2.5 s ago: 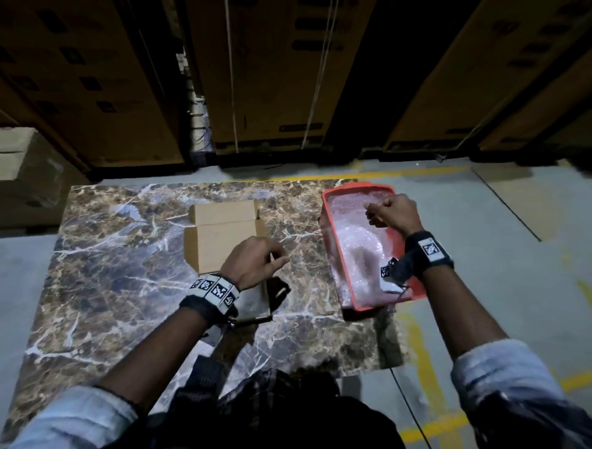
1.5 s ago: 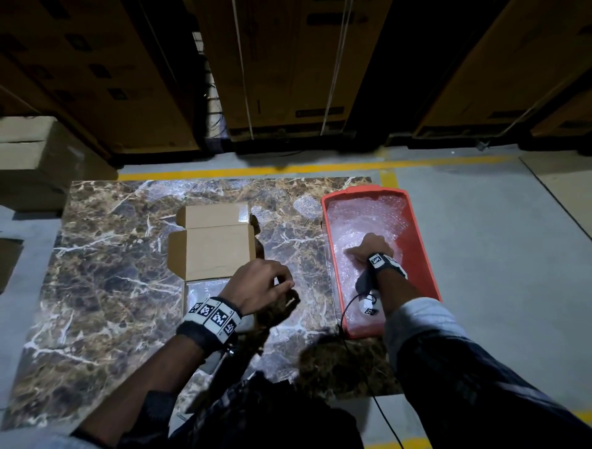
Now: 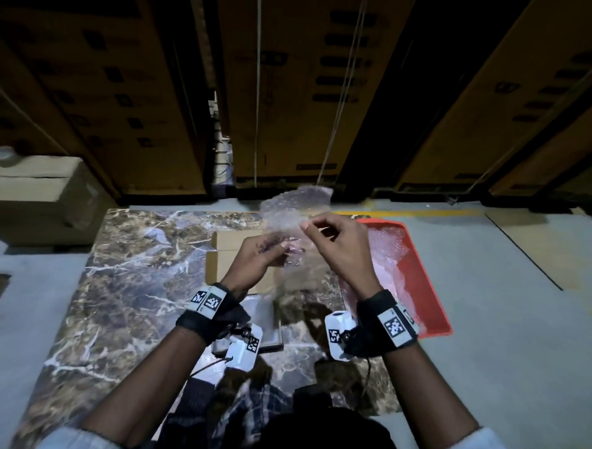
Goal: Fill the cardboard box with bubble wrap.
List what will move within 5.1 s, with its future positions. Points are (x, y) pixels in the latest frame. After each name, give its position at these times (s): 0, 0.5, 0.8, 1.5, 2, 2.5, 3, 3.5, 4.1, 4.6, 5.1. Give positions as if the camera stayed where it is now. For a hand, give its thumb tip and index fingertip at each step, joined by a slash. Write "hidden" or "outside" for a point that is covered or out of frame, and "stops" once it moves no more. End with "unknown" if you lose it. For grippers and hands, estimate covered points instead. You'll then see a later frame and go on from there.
bubble wrap sheet: (296, 227) (262, 251) (260, 252) (252, 268) (250, 269) (250, 268) (254, 266) (258, 268) (260, 270) (256, 268) (253, 265)
left hand: (286, 245)/(294, 237) (241, 252)/(255, 262) (235, 257)/(244, 257) (224, 256)/(217, 240) (227, 268)/(226, 258) (219, 253)/(219, 261) (228, 263)/(224, 259) (222, 262)/(228, 257) (236, 267)/(229, 260) (233, 262)/(236, 251) (227, 260)/(237, 251)
right hand: (307, 223)/(307, 227) (280, 244)/(281, 243) (286, 245)/(284, 253) (285, 250)/(282, 244) (275, 261)/(275, 248) (281, 248)/(283, 253) (283, 263)/(285, 253) (294, 257)/(283, 255) (284, 254)/(291, 261) (282, 263)/(279, 256) (288, 259)/(277, 256)

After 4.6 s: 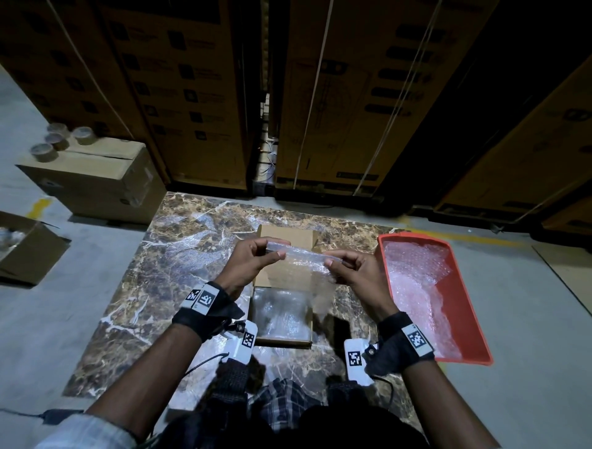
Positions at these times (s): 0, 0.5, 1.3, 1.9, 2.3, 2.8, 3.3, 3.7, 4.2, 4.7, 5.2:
bubble wrap sheet: (303, 263) (300, 260) (306, 260) (301, 267) (303, 265) (302, 263) (303, 263) (301, 267) (304, 266) (303, 267) (303, 276)
left hand: (283, 254)/(287, 244) (277, 251)/(288, 244) (292, 254)/(284, 256) (288, 267)/(287, 255) (283, 261)/(288, 255) (266, 249)/(284, 257) (288, 266)/(282, 241) (282, 264)/(284, 256) (275, 255)/(287, 259) (293, 272)/(288, 249) (285, 270)/(287, 261)
right hand: (329, 262)/(326, 255) (334, 259)/(325, 254) (324, 258)/(331, 247) (320, 274)/(319, 261) (326, 264)/(323, 255) (344, 260)/(325, 264) (322, 266)/(328, 250) (326, 268)/(323, 259) (343, 259)/(332, 261) (324, 272)/(330, 259) (327, 277)/(326, 267)

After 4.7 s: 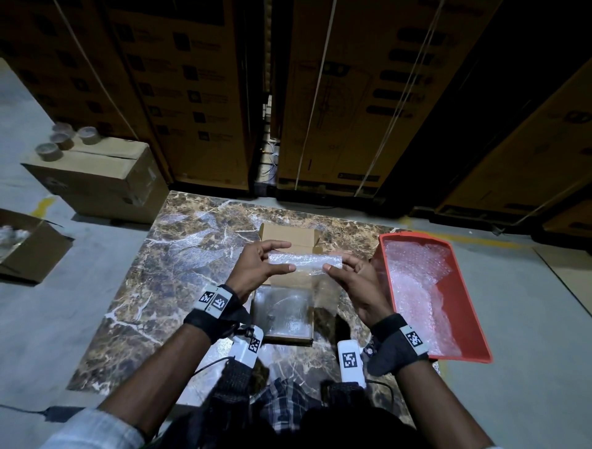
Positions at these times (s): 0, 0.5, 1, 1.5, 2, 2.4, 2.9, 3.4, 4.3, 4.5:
bubble wrap sheet: (305, 264) (305, 272) (306, 275) (304, 276) (301, 277) (300, 280) (299, 279) (299, 271) (298, 268) (299, 265)
left hand: (295, 268)/(290, 246) (287, 266)/(289, 258) (292, 266)/(290, 261) (288, 273)/(286, 271) (279, 273)/(287, 263) (283, 263)/(283, 267) (284, 276)/(282, 263) (281, 265)/(283, 255) (284, 267)/(279, 246) (284, 268)/(274, 257)
right hand: (326, 269)/(332, 256) (328, 274)/(328, 264) (333, 264)/(332, 267) (322, 275)/(326, 268) (327, 276)/(325, 267) (337, 267)/(324, 272) (317, 281)/(327, 265) (324, 270)/(329, 260) (320, 271)/(329, 258) (322, 273)/(328, 264)

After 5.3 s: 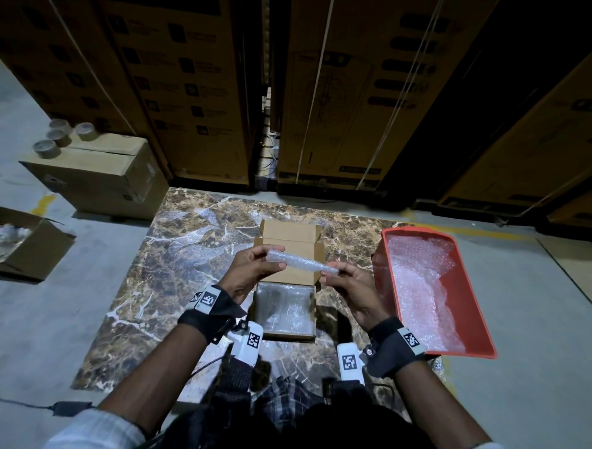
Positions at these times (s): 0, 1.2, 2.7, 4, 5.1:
small cardboard box with hinged lid: (287, 279) (286, 277) (296, 290) stops
bubble wrap sheet: (302, 262) (333, 272) (279, 291) (261, 304) (264, 311)
left hand: (283, 269)/(284, 252) (278, 342)/(271, 333) (243, 305)/(236, 312) (246, 301)/(248, 293) (256, 315)/(260, 299)
right hand: (324, 283)/(326, 268) (344, 292)/(350, 288) (299, 303)/(301, 297) (272, 311)/(273, 304) (277, 310)/(275, 307)

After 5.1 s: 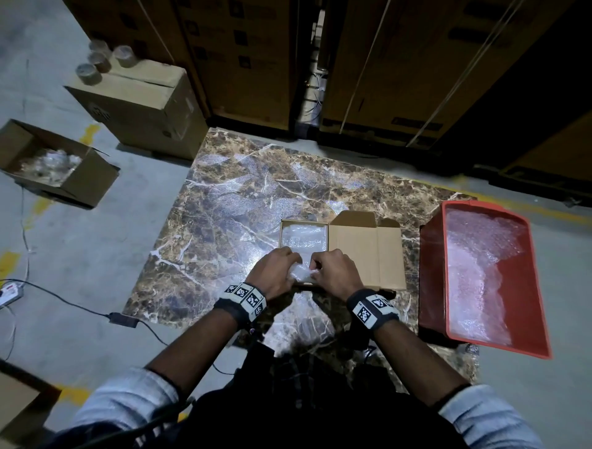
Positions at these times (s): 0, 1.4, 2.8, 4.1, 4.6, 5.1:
small cardboard box with hinged lid: (338, 255) (338, 255) (331, 252) (324, 238) (321, 237) (313, 232)
left hand: (293, 277)/(298, 261) (293, 273)/(296, 271) (288, 293)/(287, 289) (302, 290)/(303, 284) (284, 281)/(281, 278) (302, 270)/(300, 247)
right hand: (315, 274)/(314, 271) (316, 275)/(311, 275) (314, 293)/(312, 282) (338, 279)/(342, 281) (335, 297)/(343, 296) (325, 265)/(332, 241)

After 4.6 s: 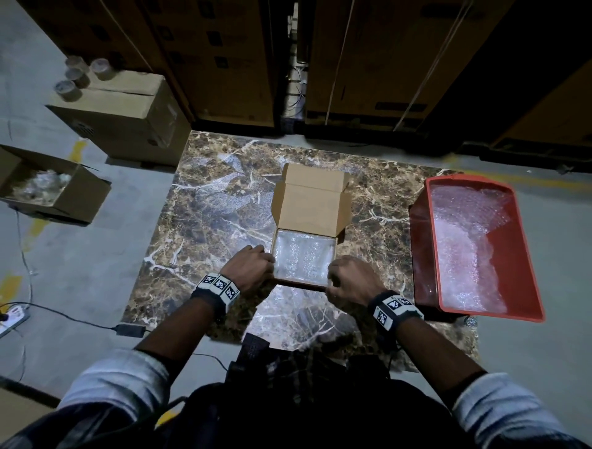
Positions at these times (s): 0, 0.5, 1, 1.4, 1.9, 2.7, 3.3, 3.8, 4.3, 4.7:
wider bubble wrap sheet: hidden hidden hidden hidden (458, 249) (449, 247) (462, 248) (454, 226) (369, 203) (338, 196)
left hand: (276, 273)/(273, 271) (293, 260)/(289, 238) (295, 246)/(285, 241) (292, 249)/(280, 242) (304, 242)/(297, 233) (423, 226)/(419, 226) (423, 228)/(419, 227) (441, 180)/(432, 197) (343, 164)/(349, 166) (307, 162)/(309, 171)
right hand: (328, 283)/(336, 282) (315, 253)/(321, 229) (312, 247)/(319, 236) (306, 246)/(320, 237) (334, 227)/(338, 227) (441, 234)/(461, 241) (468, 229)/(479, 239) (449, 236)/(454, 245) (405, 200)/(439, 181) (376, 184)/(374, 190)

